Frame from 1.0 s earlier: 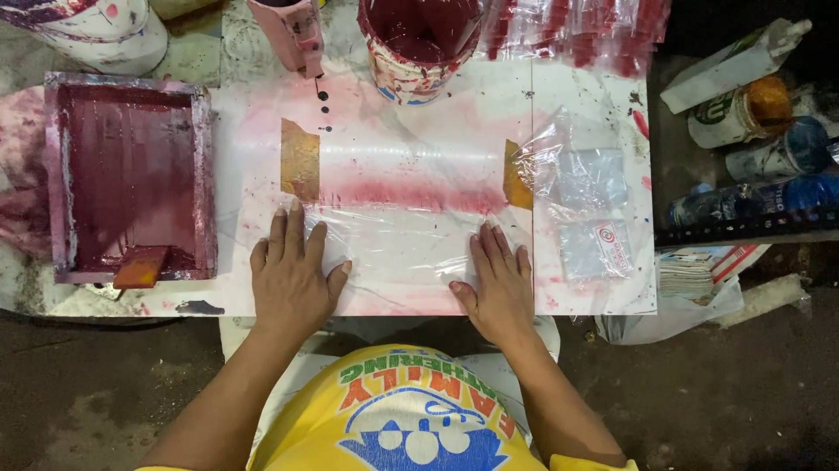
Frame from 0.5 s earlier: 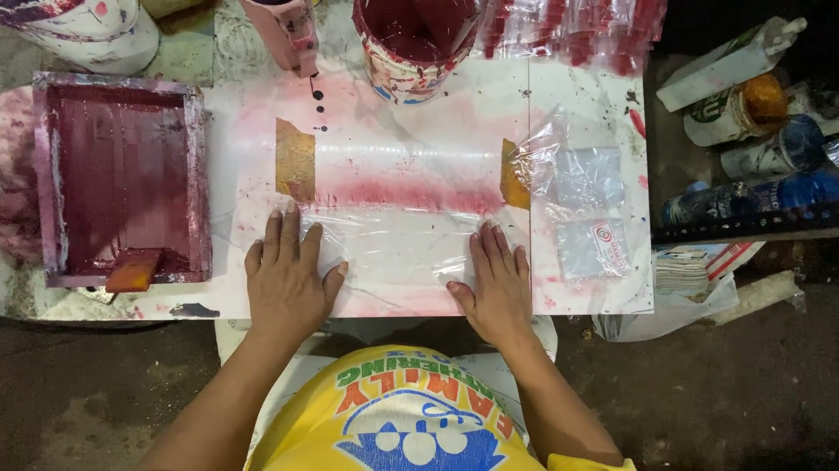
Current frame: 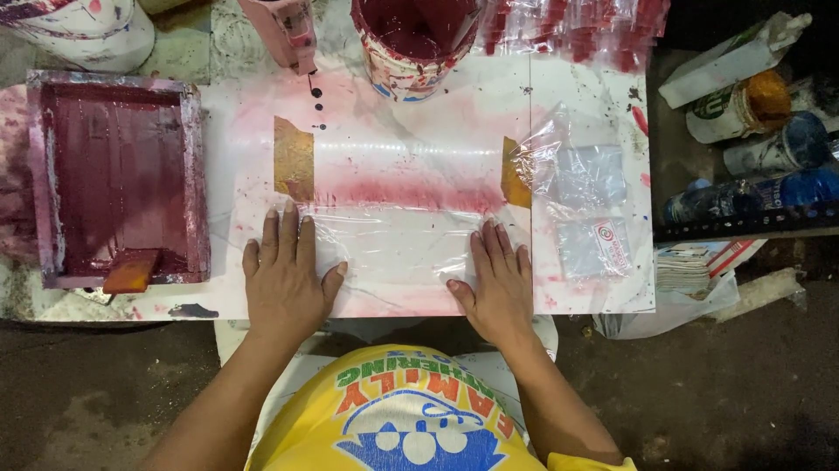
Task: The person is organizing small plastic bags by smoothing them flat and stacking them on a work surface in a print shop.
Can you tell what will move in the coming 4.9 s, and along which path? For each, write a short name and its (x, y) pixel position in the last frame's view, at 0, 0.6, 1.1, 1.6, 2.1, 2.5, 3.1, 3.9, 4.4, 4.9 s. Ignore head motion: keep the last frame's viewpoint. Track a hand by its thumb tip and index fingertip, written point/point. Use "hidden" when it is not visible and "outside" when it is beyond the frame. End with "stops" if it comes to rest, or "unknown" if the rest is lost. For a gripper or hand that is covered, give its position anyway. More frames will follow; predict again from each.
left hand: (343, 262)/(307, 221) (343, 263)/(307, 220) (347, 269)/(311, 221) (339, 264)/(314, 227) (325, 263)/(309, 226) (319, 264)/(307, 225) (332, 263)/(311, 227) stops
right hand: (450, 279)/(473, 236) (450, 279)/(473, 235) (463, 284)/(482, 244) (465, 287)/(474, 272) (468, 284)/(474, 277) (467, 284)/(474, 277) (454, 276)/(479, 239) stops

